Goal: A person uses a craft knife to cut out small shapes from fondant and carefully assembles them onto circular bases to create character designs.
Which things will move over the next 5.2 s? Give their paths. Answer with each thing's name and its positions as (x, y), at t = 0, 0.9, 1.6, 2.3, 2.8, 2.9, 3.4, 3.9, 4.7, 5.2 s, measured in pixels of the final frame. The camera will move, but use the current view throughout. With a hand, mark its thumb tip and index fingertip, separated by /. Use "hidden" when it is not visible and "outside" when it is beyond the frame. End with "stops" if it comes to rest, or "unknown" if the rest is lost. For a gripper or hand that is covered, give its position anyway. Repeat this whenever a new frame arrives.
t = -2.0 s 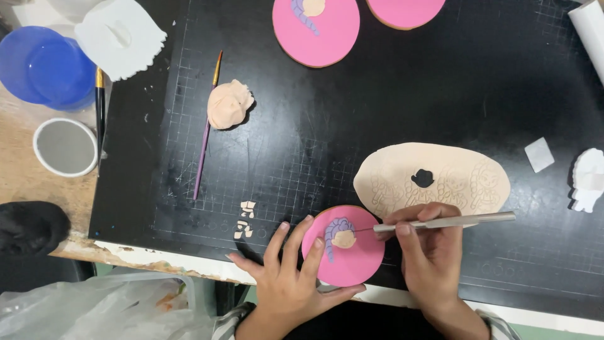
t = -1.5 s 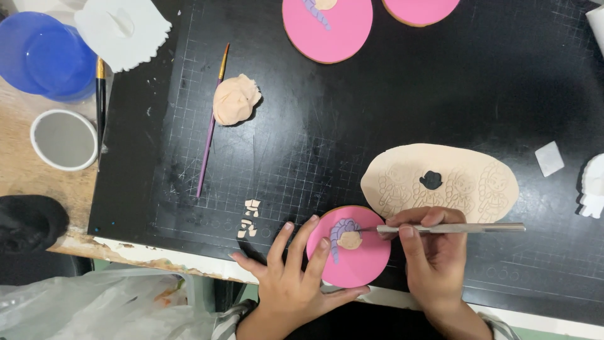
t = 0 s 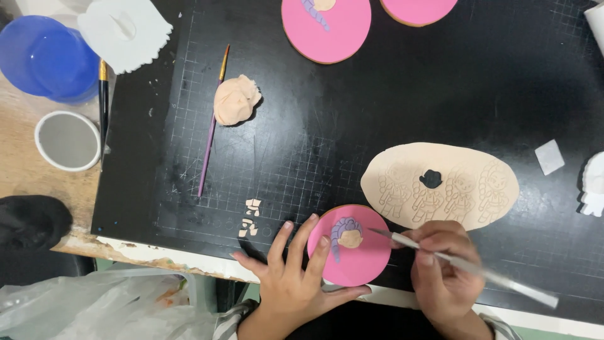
silver craft knife: (464, 265) (386, 282) (385, 283) (395, 287) (395, 285) (386, 284) (405, 288) stops
right hand: (425, 249)/(423, 245) (375, 311)/(357, 270) (372, 318)/(351, 267) (381, 311)/(368, 256) (376, 314)/(366, 254) (366, 314)/(362, 261) (389, 316)/(374, 260) (394, 317)/(379, 253) (391, 316)/(376, 253) (390, 313)/(375, 256)

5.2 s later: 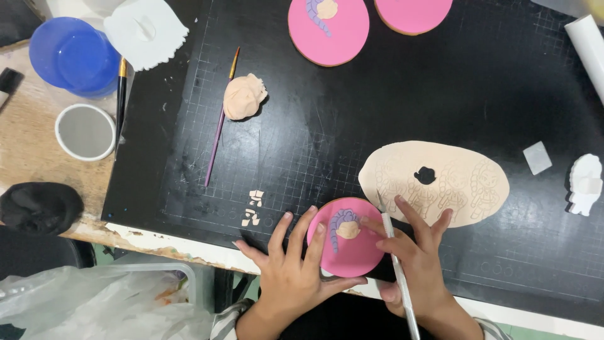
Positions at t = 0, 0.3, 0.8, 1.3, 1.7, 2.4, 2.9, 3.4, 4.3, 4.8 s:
silver craft knife: (398, 270) (396, 265) (390, 270) (391, 271) (383, 282) (398, 291) (388, 277) (385, 278) (396, 256) (376, 251)
left hand: (369, 279)/(323, 222) (369, 279)/(323, 221) (370, 278)/(322, 222) (370, 278)/(322, 221) (369, 277)/(321, 222) (366, 274)/(322, 221) (368, 272)/(323, 219) (369, 277)/(322, 223) (368, 274)/(326, 228) (351, 280)/(333, 256)
right hand: (383, 294)/(370, 243) (383, 290)/(369, 242) (380, 306)/(360, 243) (384, 306)/(363, 247) (370, 317)/(362, 260) (390, 328)/(365, 273) (370, 298)/(360, 251) (362, 296)/(362, 257) (354, 276)/(373, 246) (341, 288)/(350, 239)

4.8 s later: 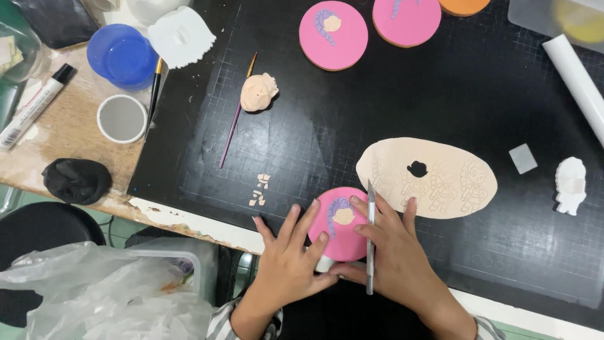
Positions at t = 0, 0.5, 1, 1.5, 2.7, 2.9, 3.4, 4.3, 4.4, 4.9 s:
silver craft knife: (371, 238) (365, 241) (480, 83) (430, 9) (361, 218) (456, 208) (537, 132) (522, 167) (520, 168) (517, 176)
pink round base with purple braid and face: (343, 224) (346, 232) (440, 94) (438, 78) stops
pink round base with purple braid only: (407, 15) (407, 15) (407, 15) (412, 6) (355, 202) (356, 202) (353, 192) (347, 193) (349, 192) (353, 188)
left hand: (347, 267)/(329, 232) (314, 267)/(309, 268) (320, 276)/(330, 263) (318, 278)/(332, 263) (371, 254)/(316, 199) (374, 253)/(324, 196) (367, 239)/(332, 197) (356, 234)/(328, 203) (357, 233)/(330, 202) (360, 231)/(341, 208)
right hand: (337, 274)/(347, 224) (329, 273)/(344, 235) (428, 127)/(471, 71) (400, 56)/outside (353, 253)/(347, 206) (424, 220)/(435, 195) (495, 139)/(505, 133) (475, 164)/(495, 160) (475, 164)/(494, 160) (467, 170)/(484, 165)

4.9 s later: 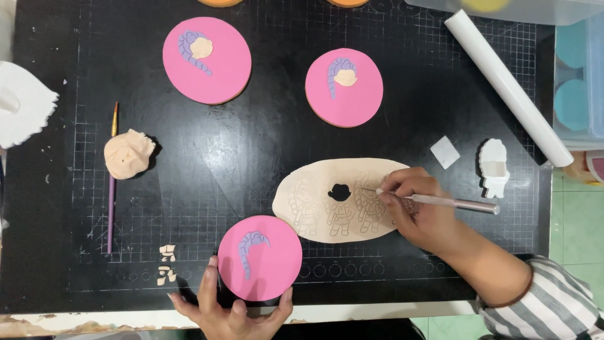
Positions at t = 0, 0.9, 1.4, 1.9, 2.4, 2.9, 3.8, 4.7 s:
silver craft knife: (433, 199) (430, 200) (424, 195) (422, 187) (424, 186) (425, 184) (430, 189) (440, 190)
left hand: (290, 284)/(243, 297) (291, 286)/(243, 303) (287, 296)/(242, 305) (281, 298)/(244, 300) (278, 300)/(243, 305) stops
right hand: (386, 196)/(400, 192) (386, 198)/(402, 171) (386, 195)/(429, 156) (390, 190)/(422, 153) (390, 188)/(424, 151) (390, 186)/(423, 151) (390, 188)/(413, 162) (397, 188)/(420, 161)

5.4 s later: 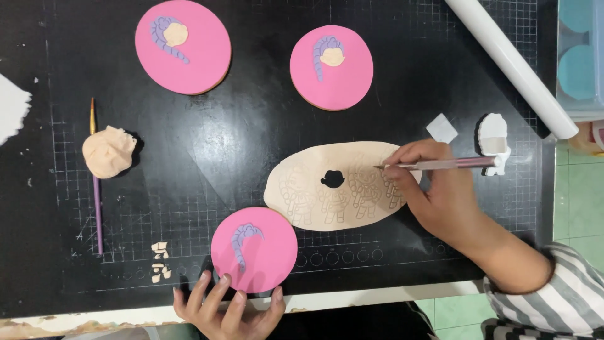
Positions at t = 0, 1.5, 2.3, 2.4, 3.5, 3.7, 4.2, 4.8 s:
silver craft knife: (438, 164) (440, 181) (440, 181) (442, 180) (448, 183) (448, 184) (447, 187) (446, 191)
left hand: (276, 287)/(240, 292) (273, 290)/(237, 293) stops
right hand: (392, 171)/(407, 158) (402, 180)/(418, 165) (404, 180)/(418, 152) (408, 178)/(437, 145) (404, 178)/(401, 171) (404, 180)/(401, 172) (406, 184)/(425, 169) (405, 188)/(427, 175)

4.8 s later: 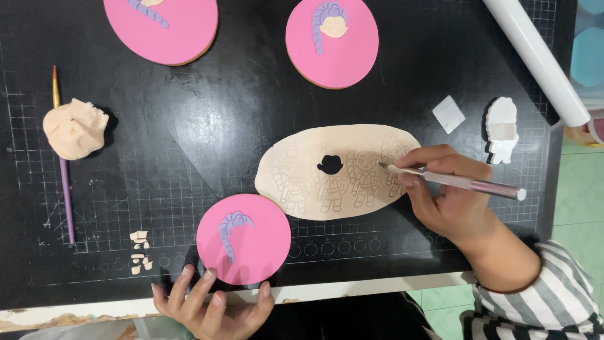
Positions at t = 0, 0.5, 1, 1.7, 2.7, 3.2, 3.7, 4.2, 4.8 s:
silver craft knife: (453, 180) (452, 181) (453, 185) (453, 186) (451, 190) (448, 192) (494, 211) (434, 286) (466, 268)
left hand: (262, 282)/(220, 290) (263, 282)/(219, 292) (262, 282)/(219, 292) (264, 283)/(220, 291) (263, 284)/(218, 291) (265, 284)/(217, 293) (268, 287)/(228, 286) (340, 325)/(309, 287) (330, 311)/(317, 308)
right hand: (407, 176)/(433, 162) (425, 176)/(431, 162) (424, 181)/(431, 169) (422, 184)/(433, 173) (421, 190)/(433, 175) (418, 192)/(429, 176) (483, 215)/(491, 192) (432, 292)/(429, 283) (448, 275)/(445, 275)

